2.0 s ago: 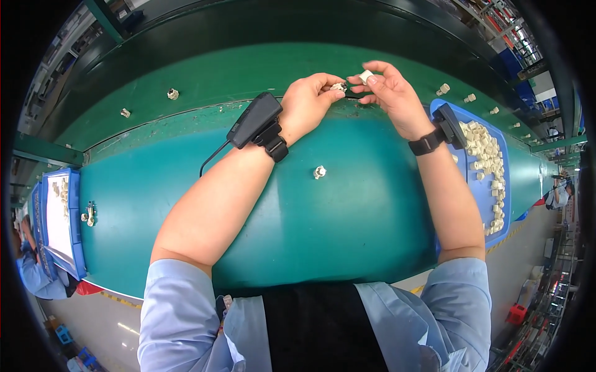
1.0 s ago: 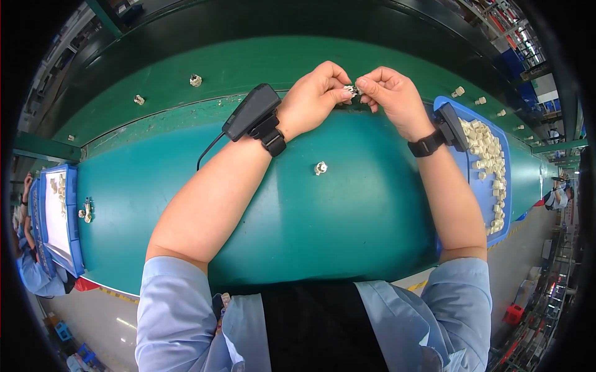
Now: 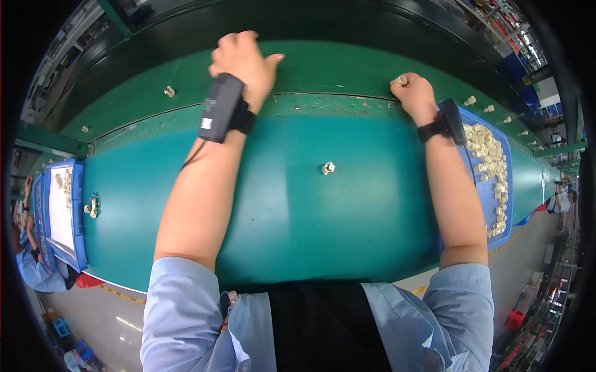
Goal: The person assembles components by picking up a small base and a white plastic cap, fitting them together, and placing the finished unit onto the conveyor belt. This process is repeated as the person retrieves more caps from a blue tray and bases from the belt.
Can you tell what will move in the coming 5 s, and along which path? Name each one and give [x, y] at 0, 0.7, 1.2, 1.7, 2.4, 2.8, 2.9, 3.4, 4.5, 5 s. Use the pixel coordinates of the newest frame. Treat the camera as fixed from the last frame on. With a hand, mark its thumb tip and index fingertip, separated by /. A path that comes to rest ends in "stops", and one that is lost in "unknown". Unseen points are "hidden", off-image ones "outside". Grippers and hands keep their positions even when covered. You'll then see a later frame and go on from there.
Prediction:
small white base with metal contacts: [396, 83] [398, 81] [399, 79] [427, 87] stops
white plastic cap: [402, 80] [397, 68] [401, 73] [431, 81] stops
small white base with metal contacts: hidden hidden [272, 64] [280, 52] [365, 105] [356, 94] [356, 93] [354, 92] [356, 95] [362, 97]
white plastic cap: hidden hidden hidden hidden [459, 134] [432, 90] [394, 85] [390, 85] [379, 93] [382, 95]
left hand: [273, 54]/[254, 37] [256, 71]/[251, 70] [286, 67]/[278, 63] [304, 55]/[297, 47] [355, 105]/[358, 90] [355, 102]/[356, 87] [354, 102]/[355, 88] [348, 100]/[351, 89] [350, 104]/[345, 95] [349, 102]/[347, 95]
right hand: [389, 82]/[398, 81] [390, 73]/[393, 59] [399, 71]/[406, 67] [439, 72]/[446, 68] [450, 131]/[454, 118] [411, 93]/[411, 88] [385, 89]/[383, 84] [380, 84]/[370, 84] [369, 101]/[364, 90] [371, 105]/[367, 92]

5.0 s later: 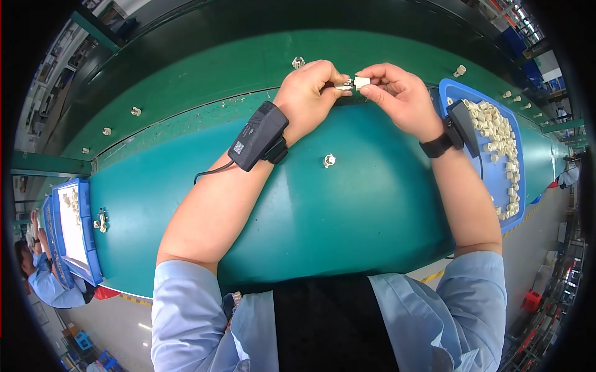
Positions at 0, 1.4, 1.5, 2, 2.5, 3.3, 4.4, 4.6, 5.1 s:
small white base with metal contacts: [346, 86] [415, 57] [425, 70] stops
white plastic cap: [361, 83] [420, 54] [430, 64] stops
small white base with metal contacts: [298, 62] [340, 56] [332, 53] [347, 95] [315, 117] [326, 105] [342, 118] [344, 120] [331, 107]
white plastic cap: hidden hidden hidden [466, 103] [322, 111] [331, 104] [345, 116] [346, 120] [341, 107]
left hand: [342, 89]/[339, 83] [340, 61]/[330, 48] [339, 61]/[329, 50] [350, 98]/[341, 96] [331, 118]/[320, 112] [336, 105]/[336, 95] [348, 117]/[344, 110] [350, 119]/[344, 113] [337, 101]/[327, 93]
right hand: [365, 91]/[360, 77] [407, 57]/[415, 51] [427, 56]/[432, 50] [452, 98]/[455, 92] [360, 84]/[347, 74] [360, 89]/[352, 86] [354, 89]/[359, 104] [350, 93]/[361, 109] [350, 106]/[341, 95]

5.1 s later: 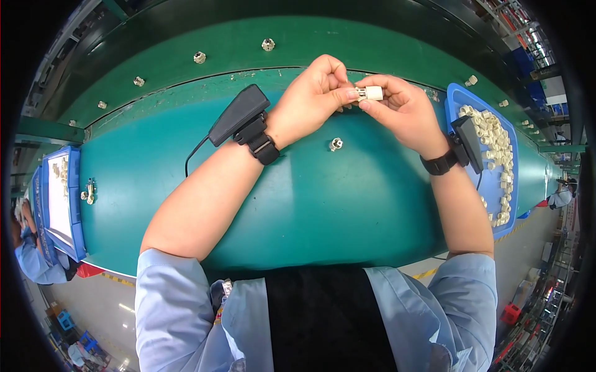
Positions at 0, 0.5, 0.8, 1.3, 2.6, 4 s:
small white base with metal contacts: [359, 93] [411, 48] [417, 52] stops
white plastic cap: [373, 93] [415, 43] [423, 46] stops
small white base with metal contacts: [268, 45] [268, 45] [271, 32] [323, 79] [262, 99] [357, 31]
white plastic cap: hidden hidden hidden [466, 112] [281, 99] [365, 24]
left hand: [354, 91]/[345, 81] [287, 38]/[278, 28] [287, 39]/[281, 34] [337, 79]/[335, 64] [308, 98]/[311, 86] [283, 40]/[273, 25]
right hand: [366, 98]/[358, 86] [405, 54]/[413, 52] [434, 50]/[440, 46] [456, 113]/[460, 104] [341, 83]/[334, 83] [369, 35]/[377, 29]

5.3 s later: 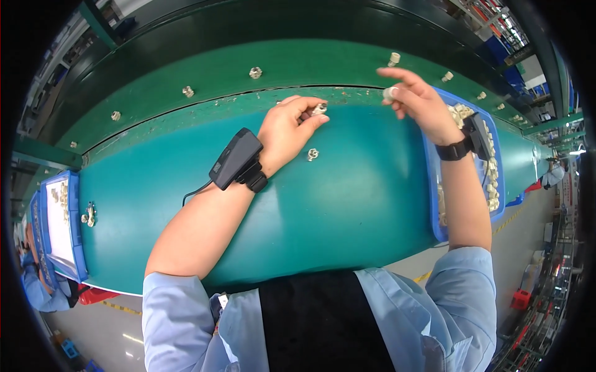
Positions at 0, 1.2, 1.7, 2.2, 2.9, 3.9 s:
small white base with metal contacts: [319, 110] [308, 113] [328, 113] [381, 60] [453, 84] [453, 84]
white plastic cap: [390, 94] [323, 101] [341, 110] [391, 58] [458, 81] [458, 81]
small white base with metal contacts: [255, 73] [255, 73] [255, 73] [255, 73] [344, 109] [369, 119]
left hand: [323, 118]/[321, 104] [320, 122]/[314, 111] [333, 126]/[326, 114] [331, 74]/[322, 50] [350, 116]/[343, 106] [364, 129]/[362, 116]
right hand: [394, 86]/[384, 87] [342, 107]/[334, 94] [343, 124]/[336, 109] [378, 62]/[381, 58] [441, 90]/[443, 84] [387, 106]/[380, 108]

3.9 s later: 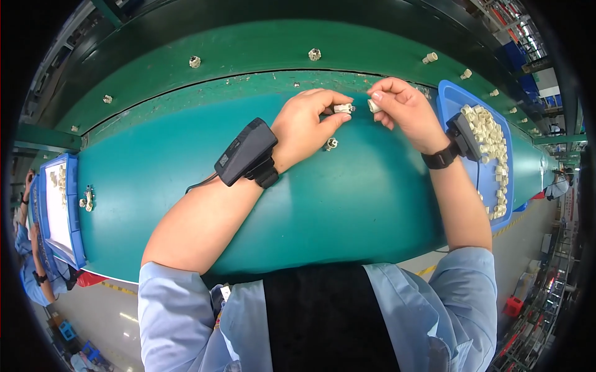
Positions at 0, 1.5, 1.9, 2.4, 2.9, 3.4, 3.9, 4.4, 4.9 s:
small white base with metal contacts: [344, 109] [367, 111] [402, 103] [446, 47] [452, 66] stops
white plastic cap: [374, 105] [380, 112] [414, 106] [466, 47] [463, 64] stops
small white base with metal contacts: [315, 54] [315, 54] [315, 54] [315, 54] [359, 57] [326, 100] [328, 101] [320, 103] [311, 99]
white plastic cap: hidden hidden hidden hidden hidden [470, 124] [380, 83] [336, 89] [324, 81]
left hand: [346, 119]/[346, 104] [347, 101]/[346, 103] [365, 89]/[365, 91] [383, 60]/[377, 44] [370, 69]/[360, 57] [333, 106]/[329, 91] [335, 113]/[335, 94] [328, 115]/[322, 102] [320, 108]/[320, 95]
right hand: [377, 94]/[370, 96] [364, 123]/[363, 105] [377, 113]/[374, 96] [423, 50]/[426, 47] [442, 56]/[444, 53] [470, 126]/[473, 118] [380, 88]/[381, 84] [358, 90]/[346, 81] [357, 82]/[345, 73]

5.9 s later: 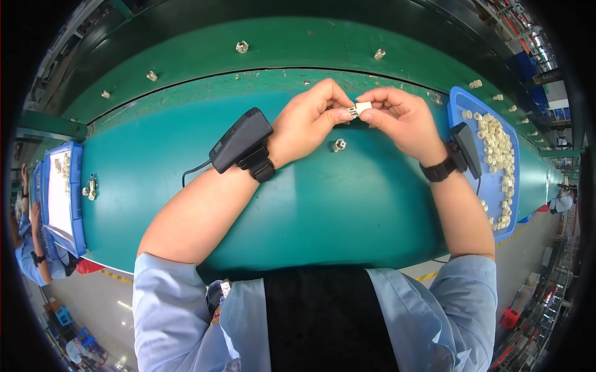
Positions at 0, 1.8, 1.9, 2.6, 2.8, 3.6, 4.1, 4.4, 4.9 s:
small white base with metal contacts: [352, 112] hidden hidden [477, 81] stops
white plastic cap: [363, 108] [484, 80] stops
small white base with metal contacts: [379, 54] [344, 101] [347, 100] [351, 99] [357, 100] [349, 96] [347, 100] [348, 101] [407, 53]
white plastic cap: hidden hidden hidden [434, 84] [399, 80] [373, 91] [364, 97] [361, 100] [420, 56]
left hand: [348, 113]/[346, 107] [344, 99]/[347, 91] [346, 98]/[349, 91] [352, 97]/[353, 93] [355, 96]/[358, 93] [347, 89]/[352, 88] [346, 92]/[346, 94] [347, 93]/[345, 91] [352, 92]/[351, 74]
right hand: [365, 117]/[359, 101] [412, 87]/[413, 72] [433, 87]/[435, 76] [443, 83]/[433, 70] [403, 83]/[391, 76] [379, 88]/[369, 84] [366, 99]/[361, 91] [358, 109]/[354, 97] [410, 63]/[411, 55]

